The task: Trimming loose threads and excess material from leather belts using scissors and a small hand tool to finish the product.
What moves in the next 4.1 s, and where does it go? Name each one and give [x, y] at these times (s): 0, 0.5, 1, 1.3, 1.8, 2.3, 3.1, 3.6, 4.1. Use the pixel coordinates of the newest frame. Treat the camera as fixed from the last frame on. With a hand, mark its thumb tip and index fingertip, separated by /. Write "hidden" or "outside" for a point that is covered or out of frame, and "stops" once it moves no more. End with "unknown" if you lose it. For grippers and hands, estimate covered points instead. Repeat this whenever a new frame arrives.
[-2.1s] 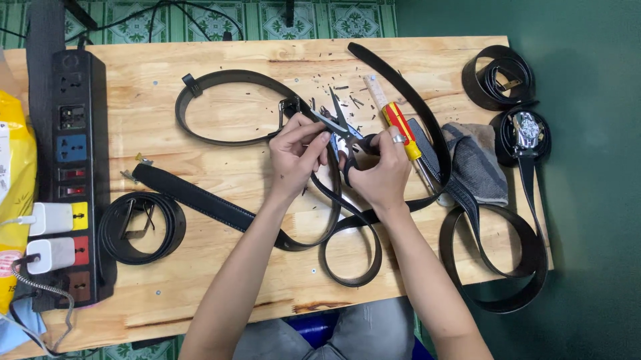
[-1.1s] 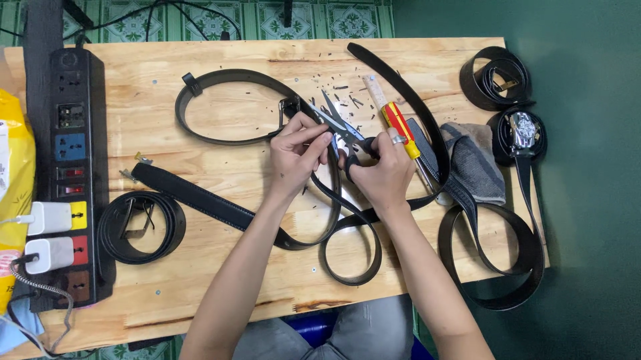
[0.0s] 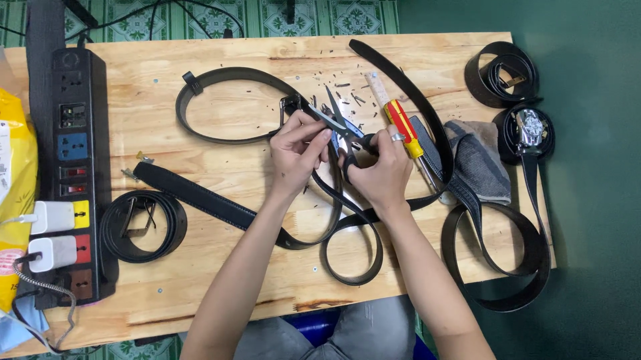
black-handled scissors: [347, 133] [345, 133] [354, 132] [363, 130] [361, 130] [355, 133] [348, 133] [350, 133] [354, 132]
left hand: [329, 130]/[328, 116] [328, 130]/[325, 115] [324, 127]/[326, 112] [320, 126]/[325, 112] [319, 127]/[323, 115] [316, 123]/[324, 113] stops
right hand: [357, 159]/[372, 150] [361, 157]/[373, 156] [353, 146]/[376, 149] [354, 143]/[379, 147] [353, 142]/[380, 146] [347, 148]/[373, 150] [347, 153]/[372, 153] [350, 150]/[373, 156] [345, 148]/[373, 152]

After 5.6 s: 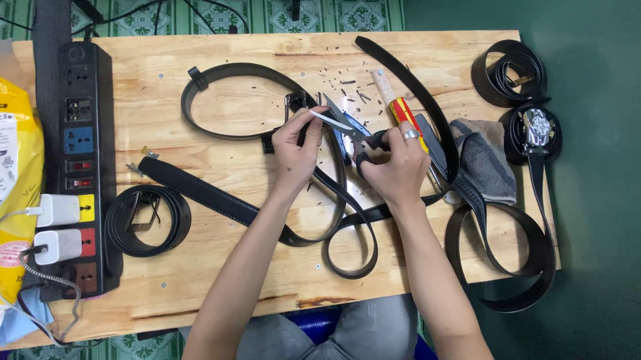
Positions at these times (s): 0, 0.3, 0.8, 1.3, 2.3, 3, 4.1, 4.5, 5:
black-handled scissors: [355, 134] [356, 134] [356, 134] [357, 133] [375, 128] [364, 138] [359, 145] stops
left hand: [319, 114]/[329, 107] [319, 114]/[329, 107] [320, 114]/[330, 107] [321, 116]/[331, 107] [322, 121]/[327, 109] [345, 142]/[330, 114] [331, 128]/[337, 126] stops
right hand: [370, 154]/[387, 148] [373, 155]/[388, 146] [375, 155]/[388, 147] [381, 154]/[390, 148] [370, 139]/[388, 148] [347, 156]/[366, 160] [350, 175]/[359, 175] [347, 172]/[362, 176] [346, 169]/[366, 174]

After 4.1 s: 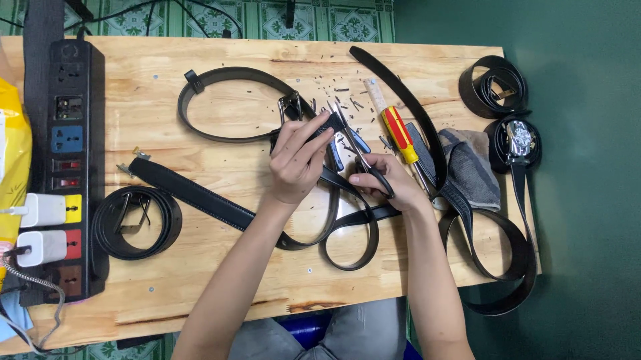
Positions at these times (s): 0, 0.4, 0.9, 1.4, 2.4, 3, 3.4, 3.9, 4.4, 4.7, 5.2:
black-handled scissors: [357, 150] [357, 150] [357, 150] [356, 150] [360, 141] [358, 143] [371, 132] [371, 122] [368, 122] [353, 127] [346, 132]
left hand: [332, 133]/[337, 131] [333, 132]/[337, 131] [332, 132]/[336, 130] [331, 132]/[337, 131] [333, 134]/[338, 133] [323, 134]/[320, 139] [307, 129]/[306, 113] [307, 126]/[304, 111] [322, 127]/[319, 116] [329, 131]/[324, 115] [327, 128]/[324, 116]
right hand: [347, 180]/[356, 179] [344, 177]/[359, 181] [344, 174]/[363, 179] [345, 175]/[365, 181] [344, 166]/[358, 173] [336, 168]/[358, 173] [360, 148]/[376, 159] [370, 146]/[392, 143] [366, 147]/[379, 138] [359, 153]/[371, 140] [353, 157]/[375, 141]

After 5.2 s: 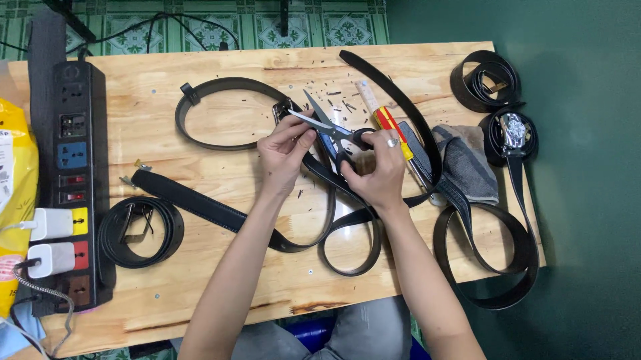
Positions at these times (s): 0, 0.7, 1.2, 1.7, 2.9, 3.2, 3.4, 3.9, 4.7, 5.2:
black-handled scissors: [335, 133] [336, 132] [352, 123] [337, 133] [332, 132] [333, 132] [332, 131] [335, 132] stops
left hand: [316, 131]/[312, 119] [316, 131]/[313, 119] [317, 131]/[304, 111] [324, 136]/[304, 115] [313, 129]/[290, 119] [314, 128]/[289, 118] [314, 128]/[289, 117] [322, 134]/[300, 123] [324, 135]/[298, 136] [318, 131]/[293, 140]

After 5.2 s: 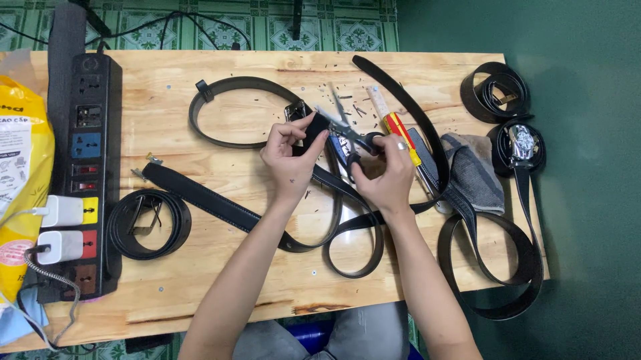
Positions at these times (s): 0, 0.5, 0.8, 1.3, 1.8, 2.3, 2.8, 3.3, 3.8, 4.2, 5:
left hand: [329, 131]/[304, 139] [332, 132]/[306, 148] [330, 132]/[305, 149] [328, 128]/[304, 145] [316, 126]/[315, 120] [320, 129]/[324, 125] [322, 129]/[328, 125] [322, 128]/[326, 123] [323, 129]/[327, 122] [324, 128]/[330, 126] [322, 127]/[329, 130]

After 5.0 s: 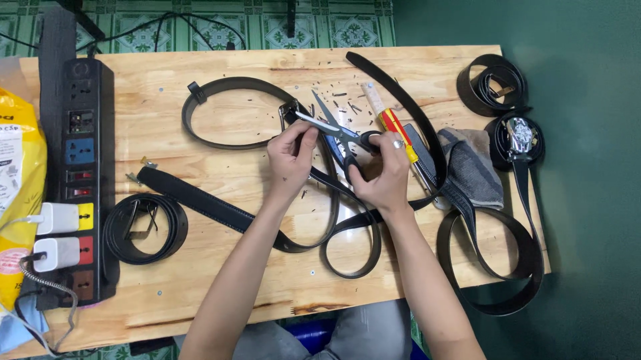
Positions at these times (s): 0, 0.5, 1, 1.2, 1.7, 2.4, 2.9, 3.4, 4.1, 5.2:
black-handled scissors: [340, 135] [339, 137] [337, 136] [340, 137] [345, 132] [337, 137] [338, 138] [339, 138] [357, 126] [361, 123]
left hand: [316, 126]/[323, 130] [313, 127]/[325, 125] [311, 125]/[321, 128] [311, 124]/[321, 127] [319, 128]/[312, 111] [326, 137]/[313, 115] [325, 135]/[314, 115] [326, 133]/[313, 116] [332, 137]/[321, 117] [291, 143]/[305, 129]
right hand: [351, 163]/[368, 146] [348, 165]/[367, 148] [348, 165]/[365, 151] [352, 163]/[365, 152] [354, 161]/[370, 144] [346, 167]/[361, 146] [348, 171]/[362, 150] [350, 164]/[360, 152] [366, 148]/[374, 146] [383, 135]/[375, 123]

